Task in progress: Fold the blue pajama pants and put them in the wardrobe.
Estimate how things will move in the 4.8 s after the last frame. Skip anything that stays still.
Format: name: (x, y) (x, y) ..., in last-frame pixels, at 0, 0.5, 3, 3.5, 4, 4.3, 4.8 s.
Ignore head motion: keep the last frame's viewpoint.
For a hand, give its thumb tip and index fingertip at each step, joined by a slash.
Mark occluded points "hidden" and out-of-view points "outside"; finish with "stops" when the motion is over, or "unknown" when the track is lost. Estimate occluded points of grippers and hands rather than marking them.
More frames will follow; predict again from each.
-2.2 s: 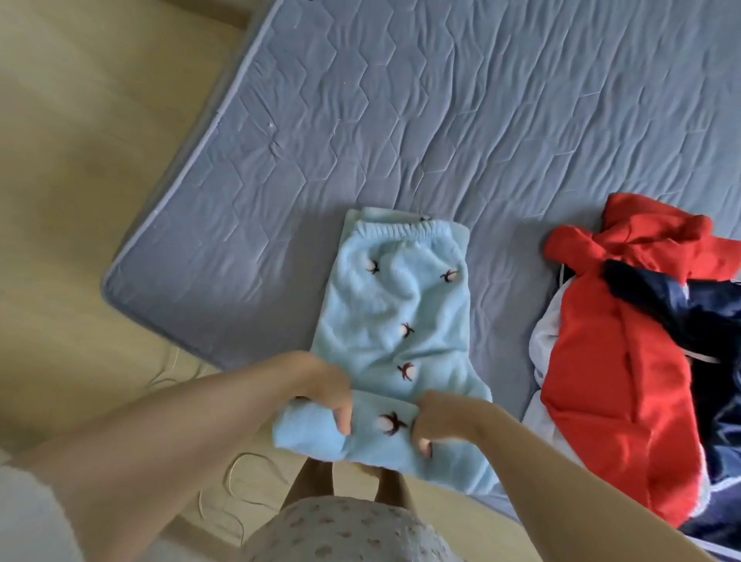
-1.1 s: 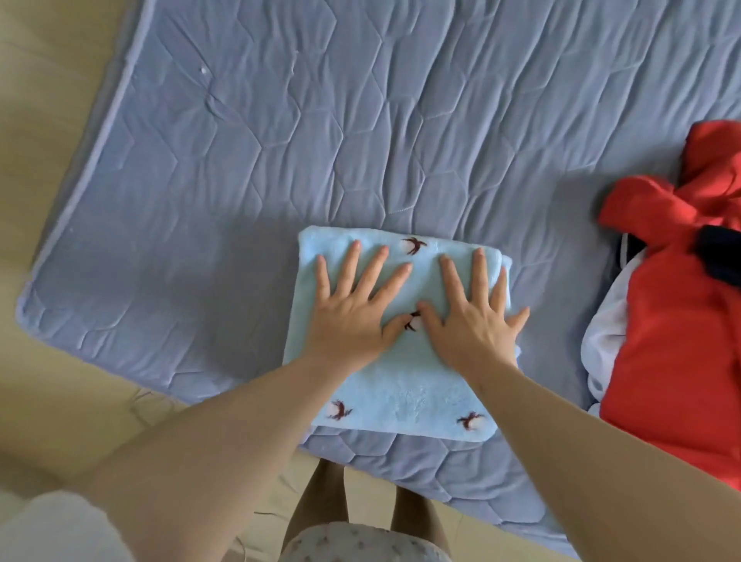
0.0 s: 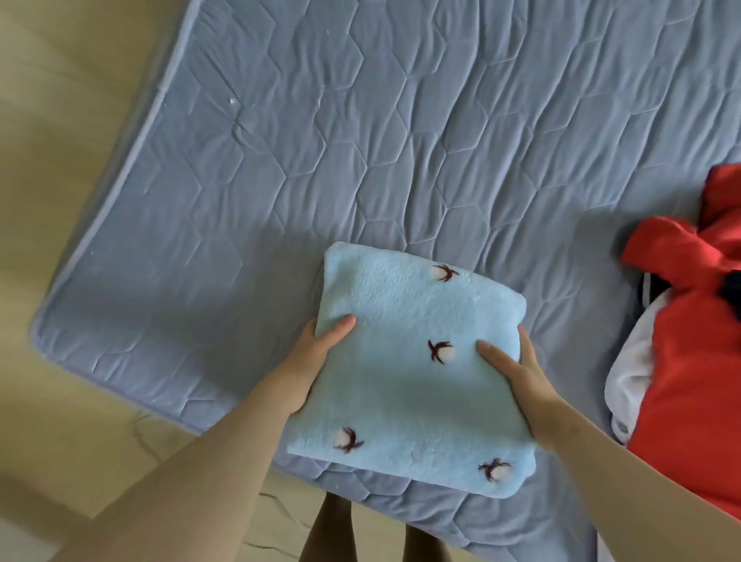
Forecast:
light blue fleece pajama pants: (417, 369) (314, 435) hidden hidden hidden hidden hidden
left hand: (358, 315)/(355, 319) (202, 342)/(243, 365) unknown
right hand: (474, 339)/(493, 311) (411, 430)/(372, 400) unknown

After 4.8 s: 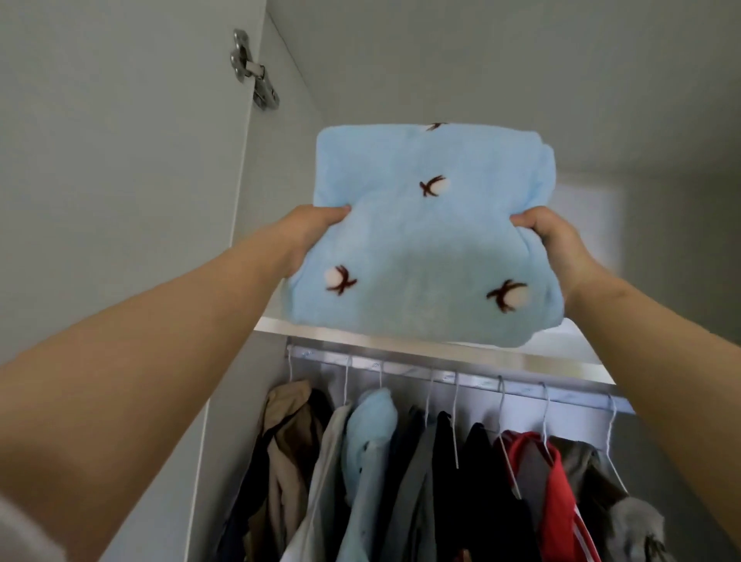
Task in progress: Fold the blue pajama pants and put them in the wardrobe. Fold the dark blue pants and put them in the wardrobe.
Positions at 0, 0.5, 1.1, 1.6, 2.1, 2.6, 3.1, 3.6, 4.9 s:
light blue fleece pajama pants: (426, 238) (404, 292) (367, 290) (329, 284) (325, 283) (325, 283) hidden hidden hidden
left hand: (354, 211)/(353, 221) (352, 260)/(339, 265) (362, 266)/(365, 258) (318, 271)/(322, 261) (334, 325)/(349, 318) outside outside unknown
right hand: (508, 225)/(485, 223) (450, 265)/(446, 286) (408, 268)/(417, 264) (359, 271)/(370, 274) (390, 319)/(383, 303) outside outside unknown

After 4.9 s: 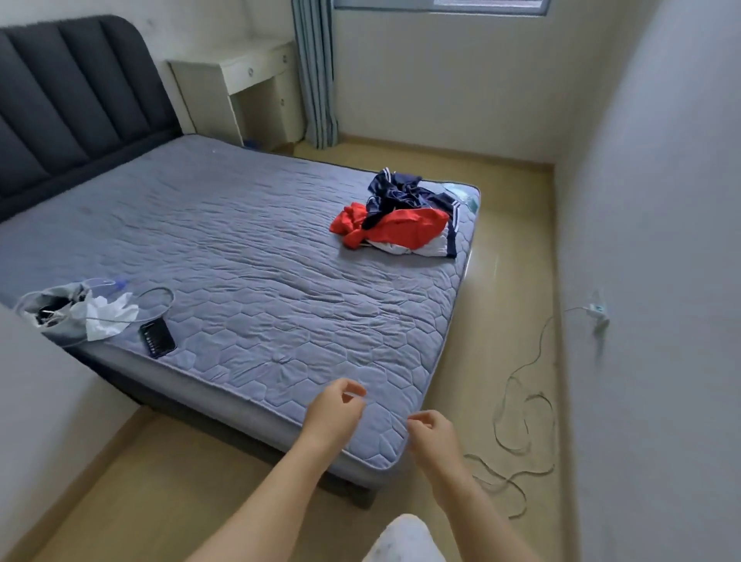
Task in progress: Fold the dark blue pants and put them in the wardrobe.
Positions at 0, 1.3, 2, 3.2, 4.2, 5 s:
navy track pants with white stripes: (388, 199) (388, 199) (388, 199) (399, 202) (404, 121) (420, 130)
left hand: (357, 395)/(366, 391) (465, 193)/(471, 187) (423, 179)/(426, 172) (390, 212)/(387, 213) (413, 114)/(401, 110) (390, 94)/(402, 89)
right hand: (408, 425)/(402, 423) (496, 196)/(493, 195) (447, 170)/(443, 173) (412, 203)/(407, 207) (398, 96)/(401, 95) (414, 110)/(414, 110)

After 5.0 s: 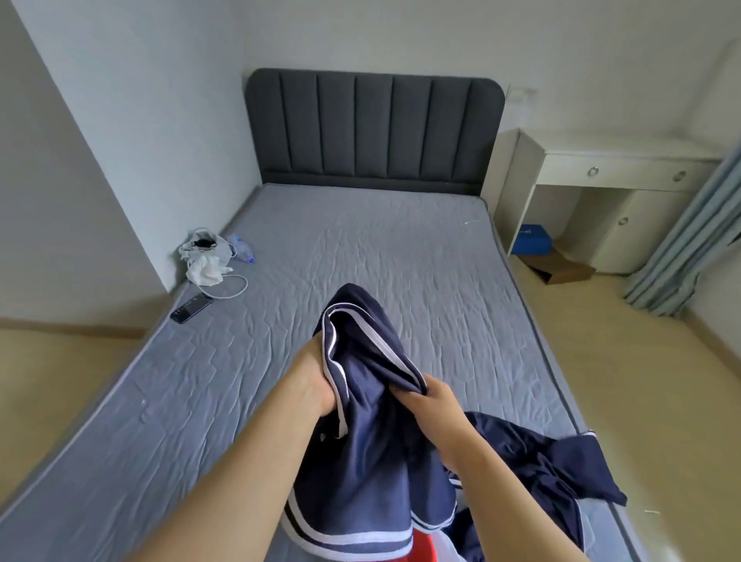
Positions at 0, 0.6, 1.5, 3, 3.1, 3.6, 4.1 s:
navy track pants with white stripes: (365, 429) (397, 424) (352, 412) (353, 379) (357, 383) (367, 397) (368, 404)
left hand: (344, 320)/(367, 333) (391, 376)/(404, 389) (329, 330)/(340, 338) (343, 265)/(357, 263) (361, 293)/(363, 282) (351, 344)/(361, 348) (374, 308)/(371, 287)
right hand: (391, 389)/(385, 389) (409, 341)/(400, 338) (381, 405)/(374, 408) (359, 361)/(353, 358) (377, 339)/(367, 341) (407, 291)/(370, 306) (397, 306)/(404, 291)

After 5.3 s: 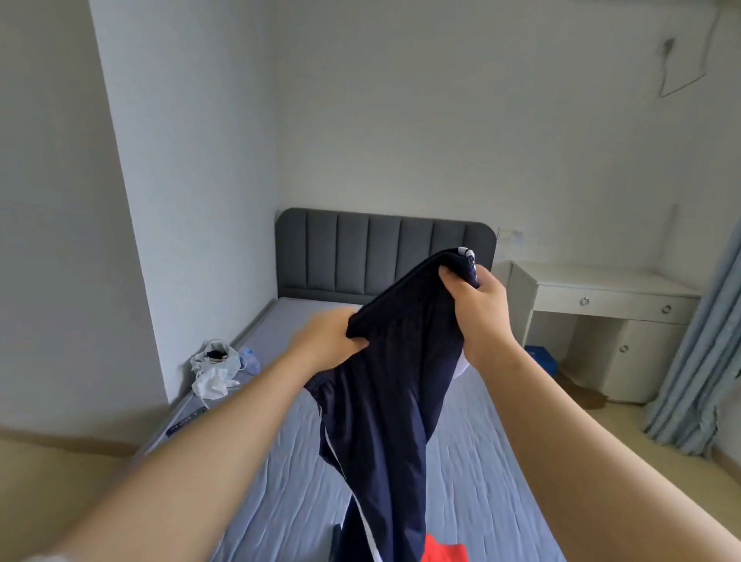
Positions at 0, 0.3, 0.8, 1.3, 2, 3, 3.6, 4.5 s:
navy track pants with white stripes: (388, 400) (390, 314) (393, 247) (393, 357) (374, 355) (152, 355) (194, 346) (70, 455)
left hand: (366, 337)/(365, 334) (342, 216)/(340, 214) (293, 30)/(316, 34) (353, 213)/(352, 211) (362, 206)/(364, 203) (100, 252)/(132, 222) (174, 245)/(178, 240) (31, 392)/(43, 353)
right hand: (441, 268)/(446, 281) (496, 192)/(503, 201) (559, 26)/(514, 44) (447, 213)/(446, 221) (433, 235)/(430, 195) (170, 224)/(166, 229) (229, 249)/(231, 245) (151, 385)/(129, 360)

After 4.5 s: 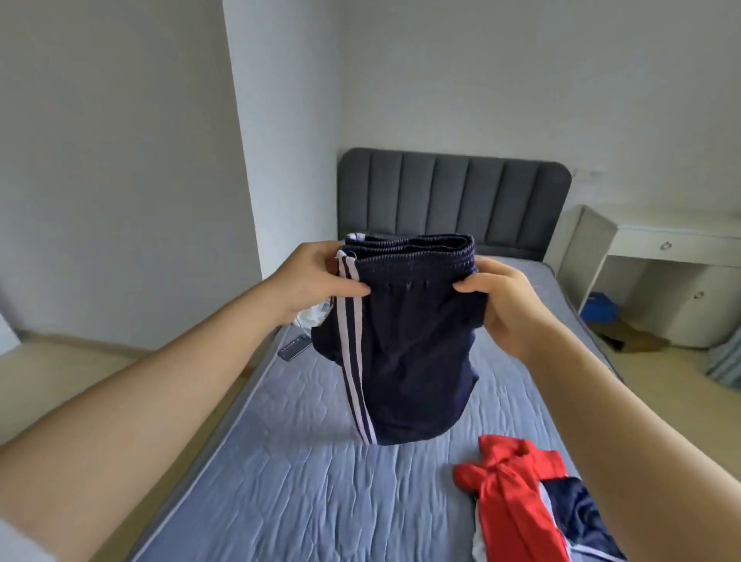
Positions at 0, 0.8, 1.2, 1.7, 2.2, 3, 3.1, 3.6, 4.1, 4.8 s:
navy track pants with white stripes: (405, 342) (410, 520) (404, 502) (398, 527) (397, 529) outside (402, 549) (400, 528) (400, 522) (394, 538)
left hand: (361, 294)/(372, 263) (386, 468)/(381, 449) (380, 455)/(374, 438) outside outside outside (369, 552)/(368, 553) (365, 478)/(378, 479) (381, 508)/(359, 476) (367, 521)/(358, 526)
right hand: (453, 292)/(441, 270) (444, 490)/(434, 472) (434, 469)/(440, 450) outside outside outside outside (431, 497)/(425, 489) (420, 500)/(438, 480) (412, 533)/(420, 542)

